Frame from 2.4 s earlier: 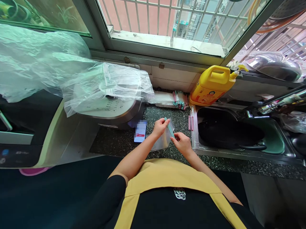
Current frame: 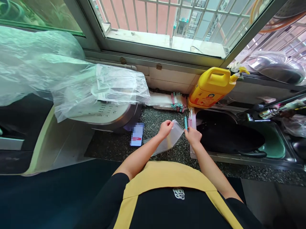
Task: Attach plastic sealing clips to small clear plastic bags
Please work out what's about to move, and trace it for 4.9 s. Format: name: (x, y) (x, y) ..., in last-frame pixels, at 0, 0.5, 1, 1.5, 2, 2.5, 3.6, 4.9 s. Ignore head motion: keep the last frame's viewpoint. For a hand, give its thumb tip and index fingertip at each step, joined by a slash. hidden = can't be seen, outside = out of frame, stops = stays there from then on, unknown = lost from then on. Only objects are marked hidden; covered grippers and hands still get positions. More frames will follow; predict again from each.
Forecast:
large clear plastic bag: (169, 138) (168, 134) (172, 131) (171, 138) (161, 139) (163, 131) (177, 131) (124, 78)
left hand: (174, 121)/(172, 126) (165, 121)/(164, 127) (161, 128)/(160, 132) (169, 136)/(168, 137) (164, 131)/(163, 134) (167, 134)/(165, 137) (154, 117)/(152, 118) (12, 6)/(48, 41)
right hand: (184, 128)/(186, 129) (178, 132)/(177, 133) (179, 132)/(179, 132) (177, 124)/(177, 123) (171, 138)/(168, 130) (166, 141)/(164, 140) (186, 129)/(185, 131) (179, 46)/(177, 55)

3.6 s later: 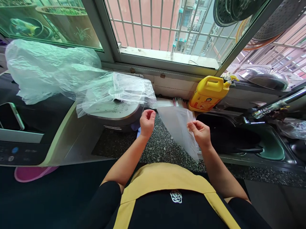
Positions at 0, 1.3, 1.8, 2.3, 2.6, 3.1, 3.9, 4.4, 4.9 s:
large clear plastic bag: (179, 129) (137, 82) (110, 82) (114, 93) (115, 96) (116, 91) stops
left hand: (161, 112)/(159, 114) (75, 34)/(85, 54) (52, 50)/(53, 50) (70, 74)/(67, 71) (73, 66)/(69, 63) (160, 51)/(157, 52) (170, 101)/(170, 103) (173, 98)/(172, 98) (173, 98)/(172, 98)
right hand: (188, 123)/(187, 125) (181, 58)/(179, 66) (150, 68)/(150, 69) (147, 81)/(146, 80) (155, 81)/(154, 81) (181, 86)/(180, 86) (179, 108)/(179, 109) (173, 108)/(175, 107) (176, 108)/(177, 107)

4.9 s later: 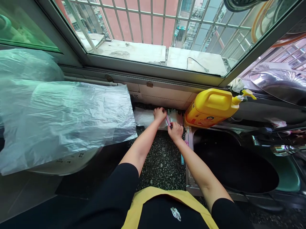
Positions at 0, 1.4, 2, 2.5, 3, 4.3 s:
pink sealing clip: (168, 120) (155, 178) (150, 192) (149, 192) stops
small folded clear plastic bag: (155, 120) (151, 186) (145, 201) (143, 203) (141, 205) (142, 207)
left hand: (165, 112)/(165, 111) (141, 163)/(141, 158) (137, 174)/(144, 179) (139, 171)/(141, 180) (142, 174)/(143, 183) (143, 178)/(143, 186)
right hand: (169, 126)/(170, 124) (164, 190)/(164, 187) (162, 205)/(162, 201) (157, 205)/(160, 197) (144, 194)/(150, 188) (149, 195)/(150, 194)

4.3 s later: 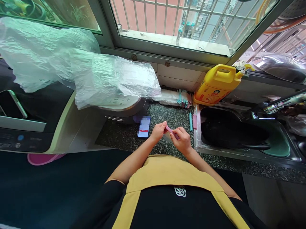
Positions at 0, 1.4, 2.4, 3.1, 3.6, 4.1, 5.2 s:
pink sealing clip: (170, 130) (168, 129) (178, 132) (171, 127) (171, 123) stops
small folded clear plastic bag: (167, 137) (167, 136) (177, 139) (167, 135) (169, 132) (169, 132) (173, 137)
left hand: (168, 120)/(166, 130) (167, 120)/(166, 130) (174, 123)/(175, 132) (166, 121)/(167, 127) (167, 116)/(167, 123) (167, 116)/(167, 123) (164, 116)/(167, 123)
right hand: (171, 133)/(171, 134) (171, 133)/(171, 134) (181, 136)/(181, 137) (172, 130)/(172, 130) (173, 125)/(173, 125) (173, 125)/(173, 125) (176, 126)/(177, 125)

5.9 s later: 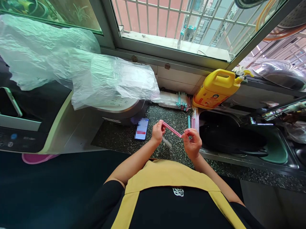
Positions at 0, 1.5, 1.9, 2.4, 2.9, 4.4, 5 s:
small folded clear plastic bag: (167, 142) (160, 144) (161, 145) (162, 145) (162, 145) (157, 143) (162, 143)
left hand: (162, 117)/(163, 125) (163, 119)/(164, 127) (166, 122)/(166, 129) (165, 122)/(167, 129) (164, 122)/(167, 128) (158, 126)/(154, 123) (170, 124)/(170, 126)
right hand: (184, 134)/(185, 132) (186, 138)/(189, 136) (180, 136)/(180, 132) (176, 133)/(174, 128) (174, 133)/(172, 128) (170, 132)/(171, 134) (173, 132)/(173, 133)

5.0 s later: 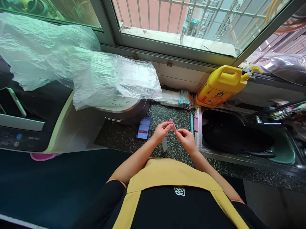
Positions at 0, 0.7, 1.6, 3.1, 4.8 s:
pink sealing clip: (173, 126) (173, 127) (173, 127) (173, 130) (195, 122)
small folded clear plastic bag: (164, 143) (163, 144) (163, 144) (163, 143) (172, 141)
left hand: (173, 124)/(173, 126) (176, 125)/(173, 127) (177, 126)/(173, 128) (176, 124)/(172, 128) (181, 124)/(182, 128)
right hand: (175, 132)/(175, 133) (174, 134)/(174, 135) (174, 135)/(173, 136) (174, 135)/(175, 134) (194, 125)/(195, 126)

